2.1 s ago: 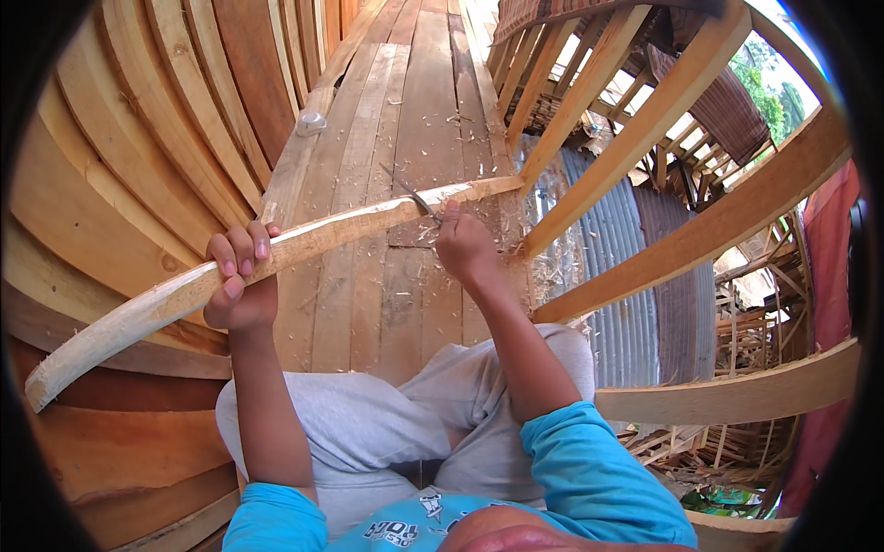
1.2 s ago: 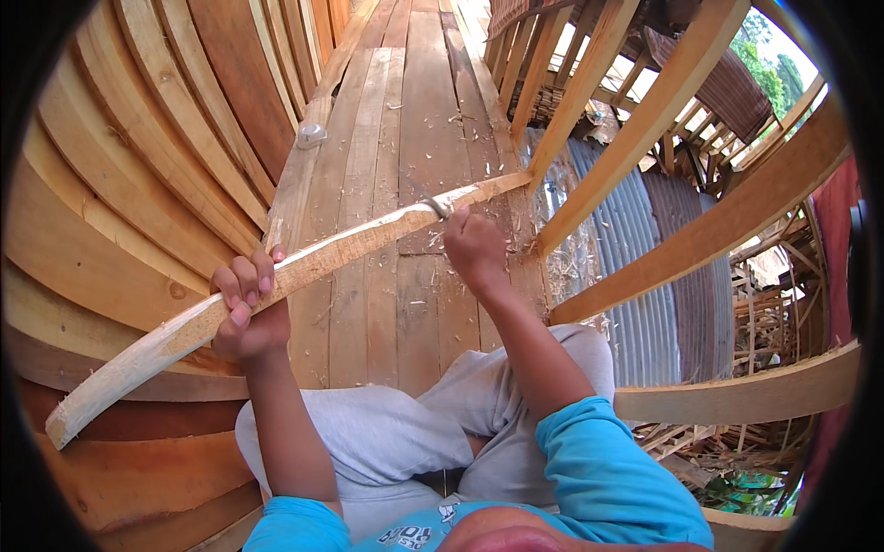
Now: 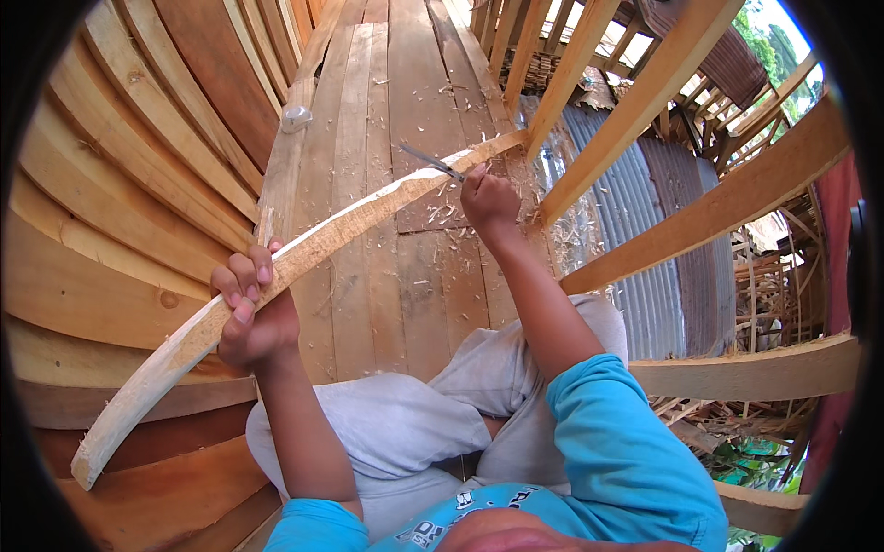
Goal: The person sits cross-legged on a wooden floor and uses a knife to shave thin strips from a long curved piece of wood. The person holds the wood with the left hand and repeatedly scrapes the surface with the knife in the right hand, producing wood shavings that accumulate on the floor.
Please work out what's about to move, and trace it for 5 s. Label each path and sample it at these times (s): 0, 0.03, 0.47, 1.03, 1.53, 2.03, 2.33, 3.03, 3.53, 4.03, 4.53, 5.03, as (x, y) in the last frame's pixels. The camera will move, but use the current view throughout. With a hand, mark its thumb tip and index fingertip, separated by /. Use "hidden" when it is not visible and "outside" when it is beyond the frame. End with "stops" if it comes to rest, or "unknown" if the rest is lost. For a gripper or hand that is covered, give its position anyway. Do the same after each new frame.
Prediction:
knife with dark handle: (446, 168) (443, 168) (489, 151) (438, 160) (436, 155) (449, 162) (485, 158) (470, 147) (448, 159) (481, 168) (526, 140) (478, 156)
left hand: (243, 318)/(233, 307) (243, 316)/(233, 306) (241, 325)/(230, 311) (232, 323)/(222, 311) (234, 324)/(223, 312) (233, 323)/(223, 312) (233, 323)/(224, 312) (232, 324)/(222, 311) (232, 325)/(222, 312) (232, 323)/(222, 310) (229, 317)/(220, 305) (240, 336)/(221, 326)
right hand: (472, 169)/(475, 192) (474, 168)/(476, 191) (496, 153)/(502, 176) (456, 163)/(463, 191) (446, 170)/(452, 194) (455, 165)/(466, 192) (481, 150)/(488, 179) (484, 164)/(483, 169) (453, 173)/(468, 189) (478, 157)/(481, 179) (515, 161)/(526, 177) (478, 174)/(477, 183)

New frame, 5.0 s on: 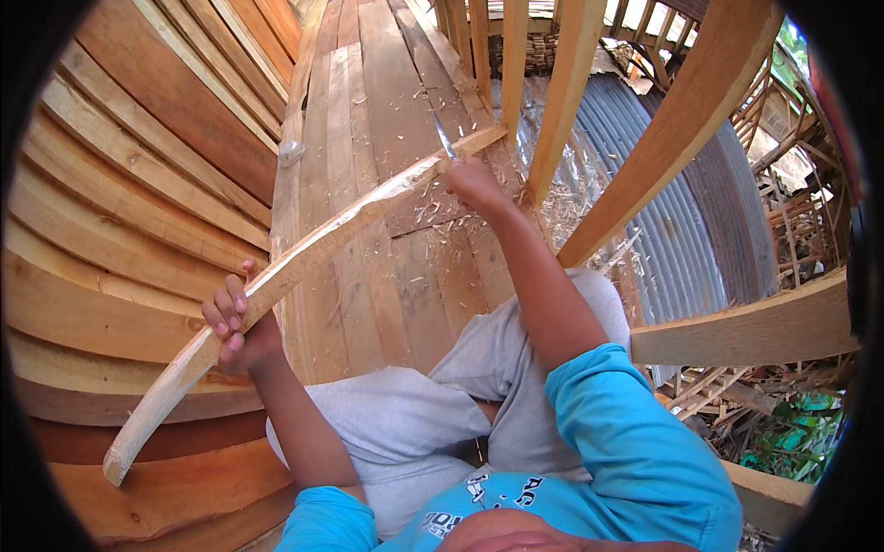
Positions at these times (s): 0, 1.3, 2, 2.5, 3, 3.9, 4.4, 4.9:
long curved piece of wood: (307, 253) (282, 283) (280, 281) (319, 267) (348, 255) (349, 252) (328, 250) (316, 261)
knife with dark handle: (449, 149) (352, 223) (418, 180) (431, 159) (432, 158) (423, 156) (415, 151) (408, 150)
left hand: (235, 338)/(221, 332) (249, 345)/(232, 341) (254, 336)/(238, 332) (288, 359)/(261, 342) (364, 275)/(347, 254) (359, 271)/(344, 258) (314, 315)/(250, 284) (271, 336)/(261, 334)
right hand: (450, 167)/(456, 175) (383, 212)/(404, 238) (431, 176)/(452, 213) (401, 184)/(430, 201) (415, 166)/(441, 188) (404, 168)/(418, 190) (395, 165)/(405, 185) (412, 164)/(418, 187)

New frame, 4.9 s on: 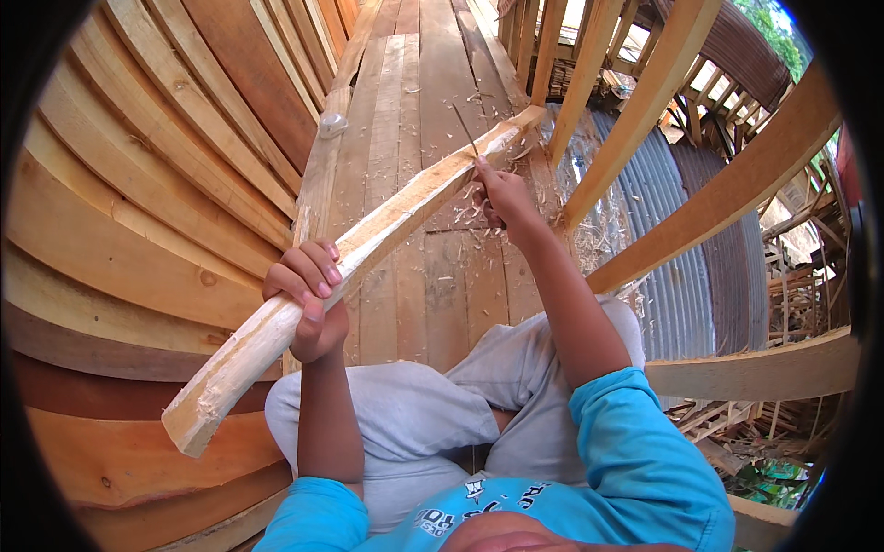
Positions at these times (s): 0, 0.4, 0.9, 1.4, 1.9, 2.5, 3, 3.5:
long curved piece of wood: (370, 237) (333, 237) (325, 236) (332, 234) (353, 229) (355, 236) (334, 239) (337, 263)
knife with dark handle: (474, 149) (453, 161) (435, 180) (430, 187) (423, 182) (405, 209) (410, 204) (441, 177)
left hand: (322, 306)/(306, 302) (279, 290)/(279, 283) (292, 287)/(275, 280) (292, 289)/(278, 282) (295, 285)/(280, 279) (286, 289)/(282, 292) (278, 278)/(268, 275) (297, 291)/(285, 277)
right hand: (475, 164)/(475, 187) (462, 189)/(467, 191) (443, 209)/(450, 202) (445, 190)/(453, 228) (435, 199)/(437, 216) (440, 197)/(448, 235) (437, 190)/(451, 218) (424, 187)/(422, 227)

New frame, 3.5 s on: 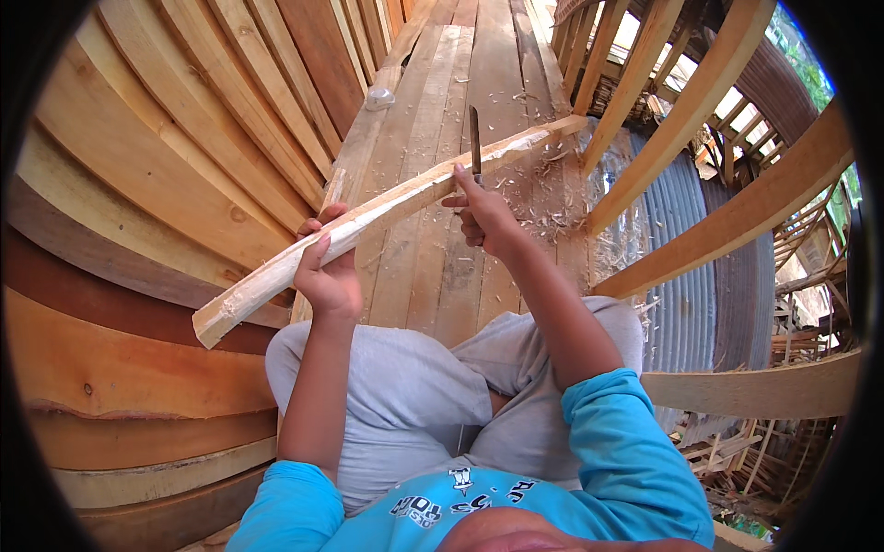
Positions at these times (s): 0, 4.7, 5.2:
long curved piece of wood: (366, 221) (405, 222) (393, 230)
right hand: (459, 167)/(450, 205) (448, 192)/(449, 212) (450, 196)/(459, 208)

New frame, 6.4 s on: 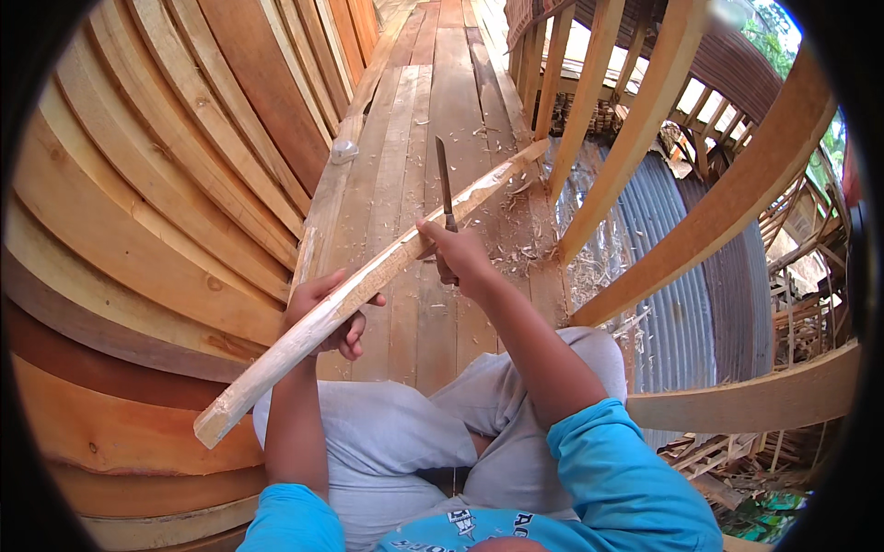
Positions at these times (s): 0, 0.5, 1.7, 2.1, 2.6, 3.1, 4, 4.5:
long curved piece of wood: (376, 273) (387, 299) (382, 301) (380, 295) (396, 301) (382, 302) (377, 300) (385, 298)
knife with dark handle: (447, 203) (404, 271) (402, 275) (439, 236) (463, 237) (400, 275) (470, 213) (454, 210)
left hand: (337, 271)/(381, 300) (353, 299)/(386, 319) (354, 300)/(390, 317) (352, 296)/(393, 314) (363, 299)/(396, 314) (353, 294)/(389, 308) (357, 290)/(387, 300) (361, 292)/(394, 305)
right hand: (420, 224)/(425, 254) (426, 254)/(446, 278) (438, 261)/(453, 289) (468, 234)/(478, 261) (484, 234)/(495, 258) (443, 256)/(459, 281) (489, 220)/(495, 239) (472, 211)/(480, 237)

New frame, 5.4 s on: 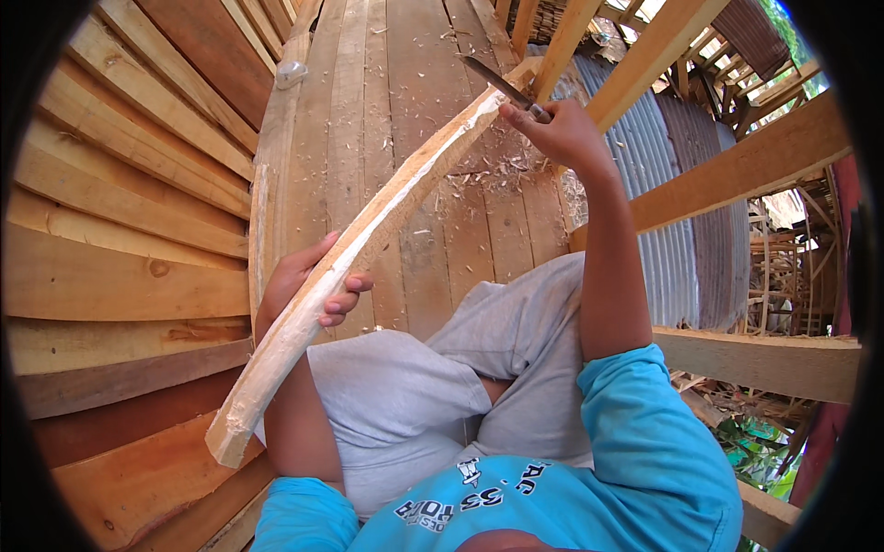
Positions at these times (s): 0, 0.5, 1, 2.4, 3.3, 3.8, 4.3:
long curved piece of wood: (365, 232) (331, 245) (304, 297) (337, 256) (370, 200) (361, 169) (340, 162)
knife with dark handle: (512, 94) (549, 37) hidden hidden (475, 107) (475, 97) (441, 144)
left hand: (328, 232)/(366, 241) (305, 245)/(339, 257) (334, 223)/(360, 230) (326, 230)/(361, 242) (287, 225)/(355, 231) (319, 281)/(253, 189) (235, 238)/(228, 253)
right hand: (502, 117)/(539, 143) (531, 58)/(534, 90) (584, 302)/(574, 295) unknown

